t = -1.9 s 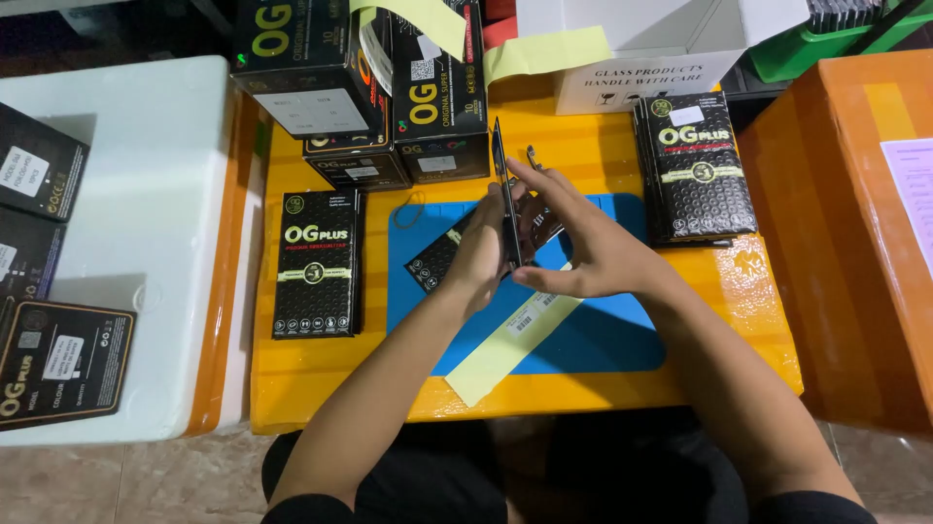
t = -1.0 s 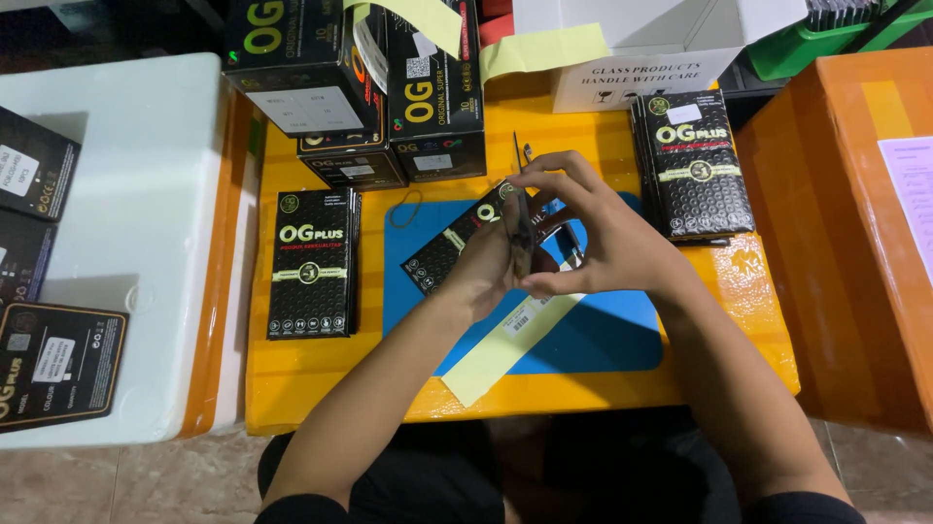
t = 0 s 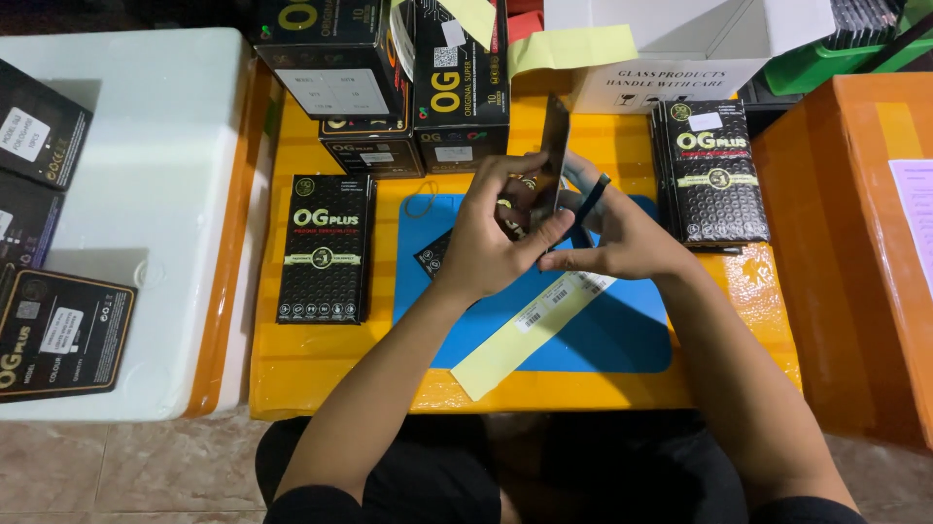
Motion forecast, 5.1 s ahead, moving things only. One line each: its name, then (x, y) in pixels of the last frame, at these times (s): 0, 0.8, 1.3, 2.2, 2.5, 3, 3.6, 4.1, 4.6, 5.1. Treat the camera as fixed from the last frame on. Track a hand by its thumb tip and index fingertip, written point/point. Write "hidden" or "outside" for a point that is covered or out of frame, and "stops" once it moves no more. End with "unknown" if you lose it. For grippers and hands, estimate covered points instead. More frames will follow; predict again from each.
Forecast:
black glass screen protector with OG Plus film: (554, 169) (549, 179) (567, 170) (665, 140) (689, 135) (649, 152) hidden hidden hidden hidden
black OG Plus packet: (496, 226) (496, 226) (496, 226) (510, 241) (535, 229) (545, 226) (557, 195) (689, 162) (739, 164) (728, 165)
left hand: (569, 217)/(544, 155) (572, 215)/(537, 123) (594, 264)/(582, 155) (558, 270)/(520, 175) (567, 262)/(552, 168) (584, 259)/(553, 144) (569, 219)/(514, 124) (577, 220)/(531, 127) (422, 158)/(391, 166) (418, 150)/(383, 157)
right hand: (532, 273)/(536, 150) (534, 242)/(525, 177) (548, 249)/(554, 152) (656, 122)/(677, 80) (714, 81)/(710, 86) (644, 121)/(659, 104) (573, 186)/(563, 139) (680, 121)/(700, 78) (731, 108)/(759, 77) (652, 165)/(720, 101)

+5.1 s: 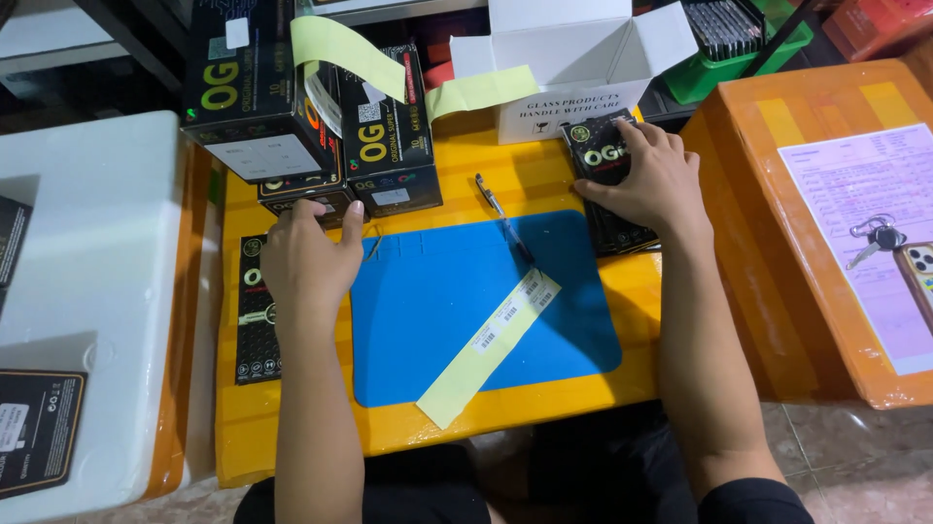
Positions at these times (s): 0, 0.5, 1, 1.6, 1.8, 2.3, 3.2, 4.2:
black OG Plus packet: (274, 306) (274, 306) (274, 306) (272, 300) (277, 292) (417, 249) (306, 277) (273, 298)
black glass screen protector with OG Plus film: hidden hidden hidden hidden hidden hidden (561, 119) (538, 149)
left hand: (353, 203)/(323, 213) (320, 202)/(287, 216) (323, 230)/(241, 232) (332, 264)/(235, 228) (335, 256)/(238, 217) (465, 262)/(481, 188) (372, 256)/(289, 204) (335, 252)/(223, 217)
right hand: (571, 186)/(620, 122) (574, 184)/(626, 126) (583, 172)/(638, 116) (577, 165)/(638, 103) (592, 125)/(631, 87) (497, 222)/(489, 219) (631, 112)/(621, 118) (604, 121)/(597, 134)

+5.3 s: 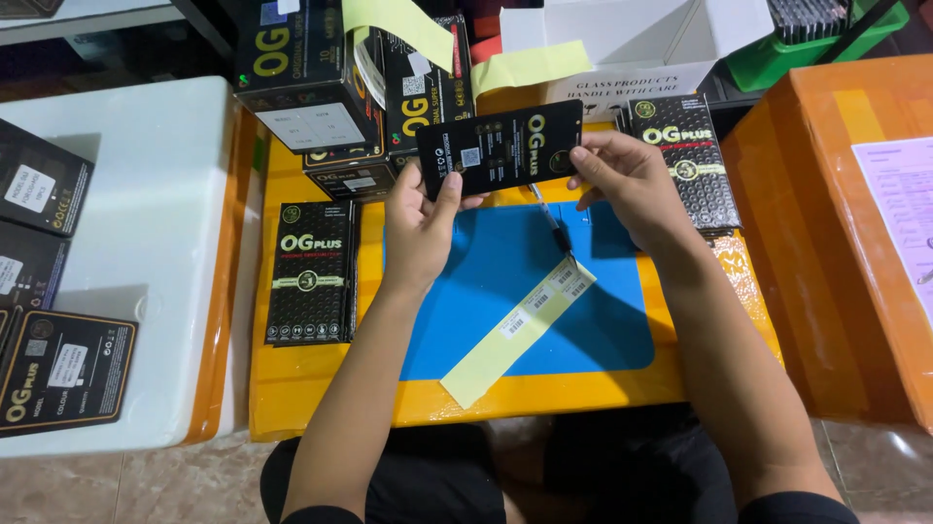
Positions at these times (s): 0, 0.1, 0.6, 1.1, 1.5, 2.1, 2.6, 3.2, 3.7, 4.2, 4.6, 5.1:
black glass screen protector with OG Plus film: (500, 148) (498, 146) (520, 162) (502, 147) (489, 123) (514, 144) (512, 150) (502, 154) (494, 172) (531, 227) (532, 227) (523, 229)
left hand: (454, 175)/(455, 158) (451, 173)/(450, 154) (501, 215)/(480, 137) (485, 212)/(472, 166) (480, 204)/(455, 150) (486, 228)/(473, 178) (467, 229)/(460, 189) (462, 230)/(462, 181) (471, 207)/(473, 149) (493, 211)/(512, 209) (465, 205)/(492, 191) (449, 189)/(477, 187)
right hand: (578, 154)/(567, 149) (575, 158)/(568, 151) (586, 141)/(596, 145) (535, 231)/(540, 230) (589, 215)/(597, 211) (629, 167)/(633, 165) (620, 171)/(629, 173) (604, 190)/(614, 185) (590, 171)/(599, 178) (606, 152)/(609, 174) (616, 151)/(612, 171) (609, 197)/(615, 205)

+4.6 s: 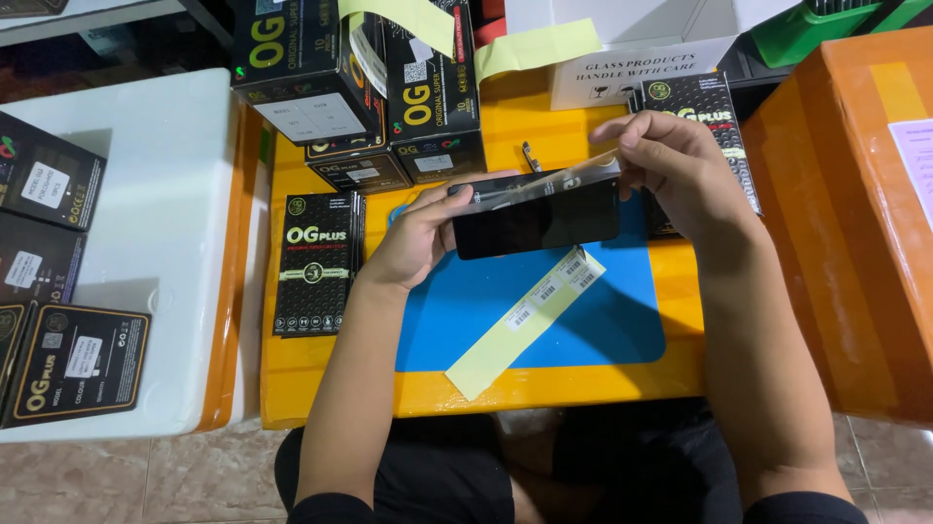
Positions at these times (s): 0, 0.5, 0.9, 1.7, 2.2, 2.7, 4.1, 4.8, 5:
black glass screen protector with OG Plus film: (536, 217) (527, 219) (528, 200) (509, 134) (511, 130) (512, 134) (527, 211) (529, 191) (531, 171)
left hand: (468, 195)/(495, 180) (451, 179)/(480, 177) (467, 177)/(500, 174) (473, 201)/(461, 120) (489, 218)/(461, 115) (481, 223)/(465, 137) (483, 208)/(501, 200) (475, 179)/(499, 176) (466, 170)/(486, 169)
right hand: (623, 135)/(620, 157) (616, 184)/(622, 193) (618, 153)/(621, 168) (622, 146)/(623, 149) (636, 140)/(641, 148) (630, 175)/(641, 171) (600, 139)/(608, 154) (623, 127)/(625, 147) (618, 131)/(622, 149)

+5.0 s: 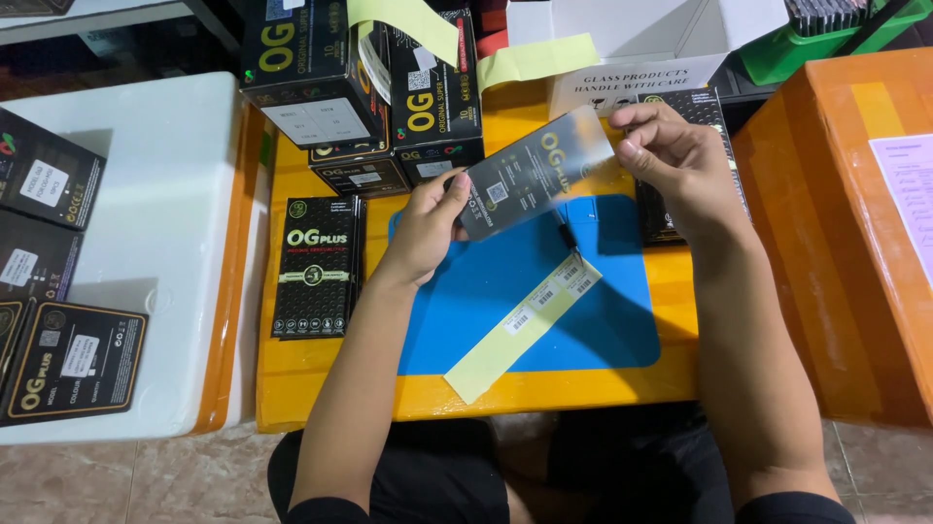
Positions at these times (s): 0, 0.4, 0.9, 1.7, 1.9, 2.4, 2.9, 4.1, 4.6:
black glass screen protector with OG Plus film: (531, 178) (508, 154) (525, 153) (518, 157) (517, 160) (517, 162) (538, 164) (531, 148) (530, 149)
left hand: (468, 175)/(487, 175) (441, 164)/(473, 158) (461, 171)/(490, 152) (469, 166)/(492, 148) (469, 170)/(494, 153) (459, 177)/(484, 169) (506, 198)/(514, 172) (507, 205)/(499, 158) (510, 212)/(496, 159)
right hand: (615, 141)/(619, 158) (640, 107)/(640, 121) (503, 221)/(479, 204) (524, 195)/(501, 185) (527, 195)/(508, 185) (608, 133)/(578, 118) (608, 131)/(620, 127) (638, 127)/(632, 129) (644, 124)/(637, 132)

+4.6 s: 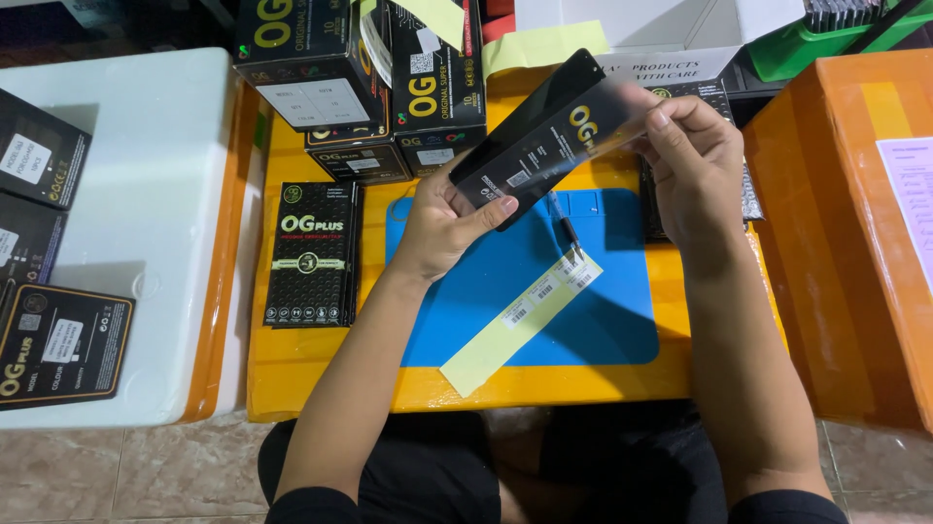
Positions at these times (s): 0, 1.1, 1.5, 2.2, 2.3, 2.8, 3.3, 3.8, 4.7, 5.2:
black glass screen protector with OG Plus film: (535, 138) (545, 146) (543, 138) (561, 145) (562, 145) (555, 151) (550, 154) (533, 154) (552, 164) (566, 163)
left hand: (512, 203)/(499, 148) (520, 207)/(505, 165) (521, 203)/(508, 161) (532, 213)/(522, 169) (532, 212)/(522, 168) (529, 215)/(518, 171) (515, 182)/(520, 172) (496, 174)/(503, 169) (505, 185)/(522, 162) (513, 185)/(528, 164)
right hand: (655, 115)/(647, 124) (641, 111)/(632, 122) (627, 117)/(606, 102) (574, 176)/(570, 188) (570, 164)/(576, 199) (560, 169)/(559, 154) (614, 120)/(617, 117) (594, 167)/(605, 170) (528, 207)/(626, 85) (571, 168)/(667, 73)

